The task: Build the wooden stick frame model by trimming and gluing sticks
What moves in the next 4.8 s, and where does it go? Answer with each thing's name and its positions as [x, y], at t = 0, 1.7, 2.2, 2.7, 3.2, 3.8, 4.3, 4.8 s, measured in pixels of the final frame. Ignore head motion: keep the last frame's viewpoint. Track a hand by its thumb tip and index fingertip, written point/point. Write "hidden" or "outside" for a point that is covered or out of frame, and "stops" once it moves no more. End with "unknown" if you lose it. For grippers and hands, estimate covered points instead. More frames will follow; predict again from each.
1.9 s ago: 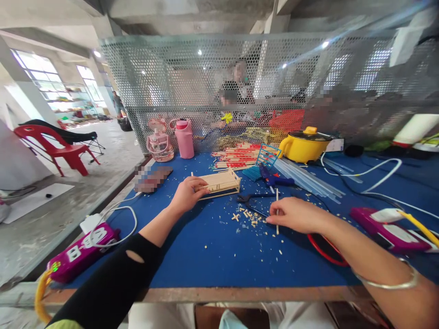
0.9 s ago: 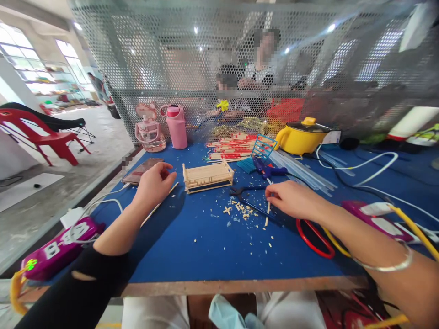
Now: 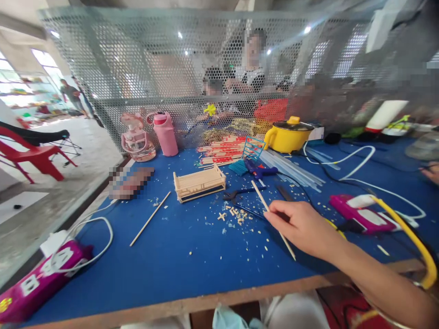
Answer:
wooden stick frame model: [200, 183] [200, 183] [203, 190] [206, 187] [207, 188] [210, 184] [211, 185] [209, 189]
thin wooden stick: [273, 219] [225, 178] [211, 181] [219, 192] [230, 197] [226, 209] [223, 216] [220, 215]
right hand: [267, 212]/[279, 226] [227, 184]/[224, 189] [226, 182]/[222, 182] [217, 197]/[216, 201] [221, 195]/[221, 199] [214, 204]/[216, 209] [209, 207]/[215, 212] [209, 209]/[214, 213]

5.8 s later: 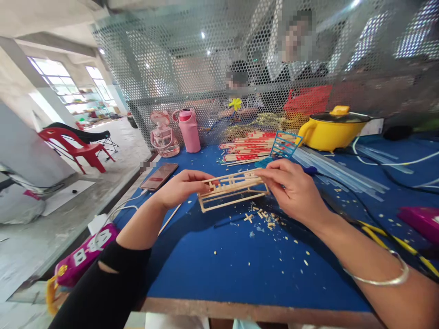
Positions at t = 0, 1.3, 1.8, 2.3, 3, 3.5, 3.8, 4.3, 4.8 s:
wooden stick frame model: [233, 190] [229, 180] [218, 174] [238, 200] [245, 208] stops
thin wooden stick: [237, 185] [295, 173] [365, 173] [316, 208] [252, 198] stops
left hand: [212, 190]/[220, 185] [196, 182]/[206, 180] [186, 177]/[195, 174] [208, 198]/[218, 193] [222, 204]/[229, 185] [222, 205]/[224, 174] [223, 204]/[227, 178] [223, 197]/[234, 180] [224, 192]/[236, 182]
right hand: [266, 176]/[254, 172] [271, 185]/[267, 195] [332, 190]/[352, 208] [322, 210]/[322, 213] [282, 193]/[267, 190] [285, 197]/[264, 193] [283, 195]/[264, 192] stops

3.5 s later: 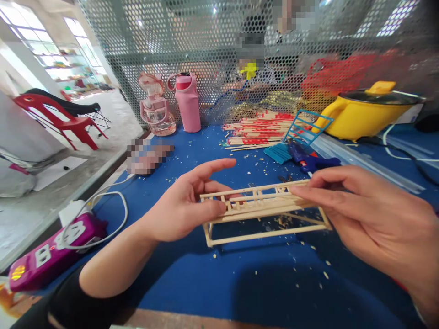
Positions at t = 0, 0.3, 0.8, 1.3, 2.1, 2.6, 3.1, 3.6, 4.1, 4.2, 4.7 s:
wooden stick frame model: [264, 213] [265, 215] [264, 212] [264, 211] [243, 160] [226, 171] [238, 173] [237, 182] [233, 188] stops
thin wooden stick: [268, 200] [269, 202] [268, 200] [267, 200] [309, 160] [279, 181] [298, 262] [282, 275] [286, 288] [287, 287] [296, 280]
left hand: [231, 207]/[234, 162] [232, 205]/[238, 167] [233, 195]/[248, 171] [235, 188]/[251, 174] [244, 185]/[233, 161] [237, 184]/[236, 176] [257, 180]/[266, 181] [272, 202]/[265, 192] [271, 210]/[272, 196] [267, 209]/[272, 196] [261, 208]/[265, 196]
right hand: [320, 200]/[292, 192] [319, 197]/[291, 190] [318, 194]/[287, 187] [318, 193]/[288, 188] [323, 171]/[308, 165] [289, 199]/[276, 196] [305, 283]/[284, 266] [292, 306]/[270, 283] [295, 321]/[277, 306] [292, 317]/[276, 304] [306, 304]/[289, 300]

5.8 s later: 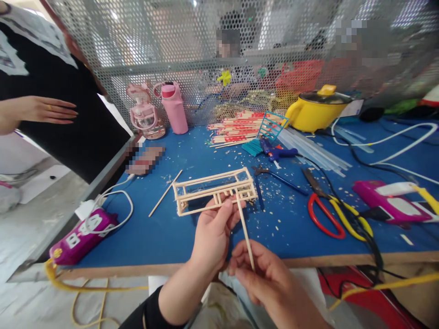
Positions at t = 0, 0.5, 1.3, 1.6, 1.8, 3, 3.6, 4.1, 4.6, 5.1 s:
thin wooden stick: [246, 233] [253, 242] [265, 179] [255, 177] [252, 176] [267, 182] [255, 222] [246, 244] [248, 257] [245, 248]
left hand: [232, 200]/[232, 193] [234, 201]/[233, 199] [235, 202]/[233, 205] [238, 204]/[235, 207] [238, 203]/[235, 205] [219, 194]/[228, 195] [216, 192]/[225, 191] [214, 195]/[226, 193] [225, 200]/[228, 194] [226, 203]/[227, 197]
right hand: [235, 262]/[232, 258] [255, 243]/[250, 260] [257, 196]/[261, 194] [256, 188]/[265, 207] [257, 186]/[267, 204] [257, 190]/[258, 188] [256, 218]/[253, 230] [245, 237]/[243, 231] [243, 252]/[238, 243] [245, 248]/[235, 236]

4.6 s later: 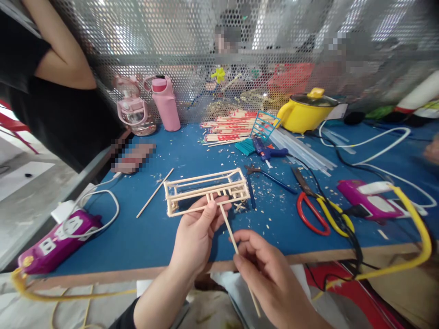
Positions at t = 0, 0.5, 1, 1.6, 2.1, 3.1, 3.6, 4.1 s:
wooden stick frame model: [206, 192] [206, 194] [208, 193] [207, 192] [207, 192] [208, 192] [207, 192] [211, 174]
thin wooden stick: [239, 257] [236, 248] [231, 190] [225, 192] [224, 192] [227, 193] [243, 191] [283, 190]
left hand: [217, 199]/[220, 194] [218, 203]/[219, 196] [209, 201]/[218, 198] [213, 198]/[219, 196] [212, 199]/[221, 196] [217, 205]/[220, 201] [217, 201]/[220, 195] [214, 181]/[216, 184]
right hand: [234, 252]/[229, 243] [237, 248]/[227, 236] [267, 197]/[248, 194] [263, 194]/[250, 195] [264, 195]/[250, 195] [263, 198]/[250, 194] [273, 193]/[262, 189] [289, 199]/[284, 193]

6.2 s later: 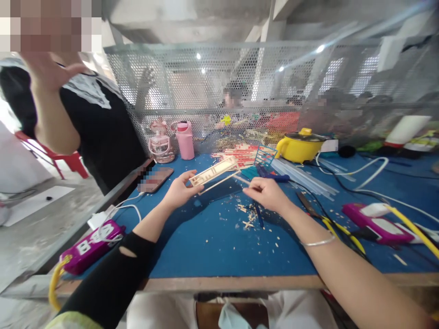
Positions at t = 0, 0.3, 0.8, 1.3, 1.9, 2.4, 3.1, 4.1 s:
wooden stick frame model: [215, 174] [210, 169] [221, 184] [221, 187] [221, 182] [219, 176] [227, 176] [221, 194]
thin wooden stick: [246, 182] [231, 204] [225, 183] [223, 187] hidden hidden hidden [223, 192]
left hand: [203, 187]/[199, 181] [201, 182]/[196, 173] [205, 189]/[205, 180] [205, 182]/[206, 185] [220, 190]/[219, 203] [242, 197]/[237, 205] unknown
right hand: [243, 189]/[249, 195] [237, 206]/[235, 207] [242, 181]/[242, 176] [240, 185]/[240, 178] [244, 180]/[242, 177] [239, 183]/[241, 180] [247, 178]/[246, 169] [241, 186]/[237, 186]

